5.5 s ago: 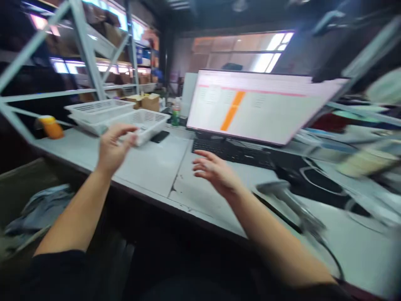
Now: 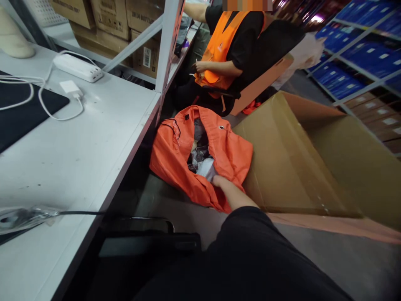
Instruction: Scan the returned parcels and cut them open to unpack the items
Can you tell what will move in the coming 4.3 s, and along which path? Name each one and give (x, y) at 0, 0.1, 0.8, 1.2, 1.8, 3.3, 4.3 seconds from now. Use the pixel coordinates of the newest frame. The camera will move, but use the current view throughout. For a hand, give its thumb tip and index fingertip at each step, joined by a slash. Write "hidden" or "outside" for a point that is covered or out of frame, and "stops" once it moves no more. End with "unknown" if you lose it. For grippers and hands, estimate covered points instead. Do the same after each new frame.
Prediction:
grey plastic mailer parcel: hidden (205, 168) (108, 255) hidden hidden hidden hidden
grey handheld barcode scanner: (16, 220) (16, 220) (16, 220) outside outside hidden hidden

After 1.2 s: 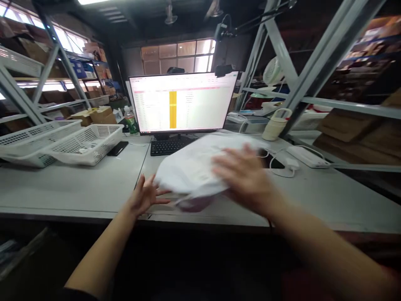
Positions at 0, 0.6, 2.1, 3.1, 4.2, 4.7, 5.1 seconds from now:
grey plastic mailer parcel: (197, 170) (147, 176) (143, 179) (145, 179) (143, 180) (146, 184) (134, 172)
grey handheld barcode scanner: (232, 181) (231, 172) (190, 177) stops
black utility knife: (222, 186) (222, 186) (222, 186) (222, 186) (222, 186) (221, 171) (191, 170)
left hand: (146, 173)/(162, 173) (131, 183)/(123, 176) (128, 184)/(121, 180) (128, 181)/(122, 178) (124, 188)/(117, 178) (135, 195)/(138, 190) (124, 151)/(126, 154)
right hand: (200, 186)/(188, 181) (221, 172)/(226, 158) (210, 158)/(207, 158) (217, 179)/(211, 170) (206, 151)/(205, 149) (222, 176)/(217, 169) (182, 166)/(180, 161)

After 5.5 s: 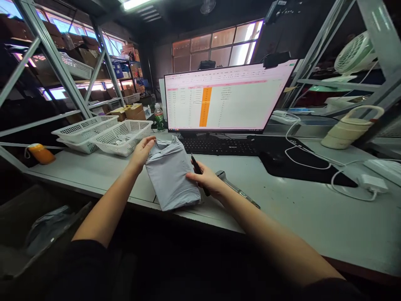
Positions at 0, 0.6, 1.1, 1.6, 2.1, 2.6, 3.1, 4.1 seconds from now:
grey plastic mailer parcel: (172, 174) (175, 183) (188, 198) (190, 189) (185, 186) (189, 191) (177, 183) (177, 185)
black utility knife: (200, 175) (202, 170) (206, 165) (196, 154) (238, 160) (272, 186) stops
left hand: (158, 141)/(160, 140) (163, 154)/(162, 160) (165, 164)/(165, 172) (163, 166)/(163, 175) (162, 169)/(163, 172) (173, 179)/(170, 180) (153, 191)/(146, 198) (159, 191)/(151, 178)
right hand: (185, 174)/(186, 162) (196, 162)/(190, 163) (182, 170)/(180, 171) (183, 163)/(185, 167) (226, 160)/(222, 158) (195, 172)/(186, 171) (193, 164)/(194, 167) (228, 186)/(233, 171)

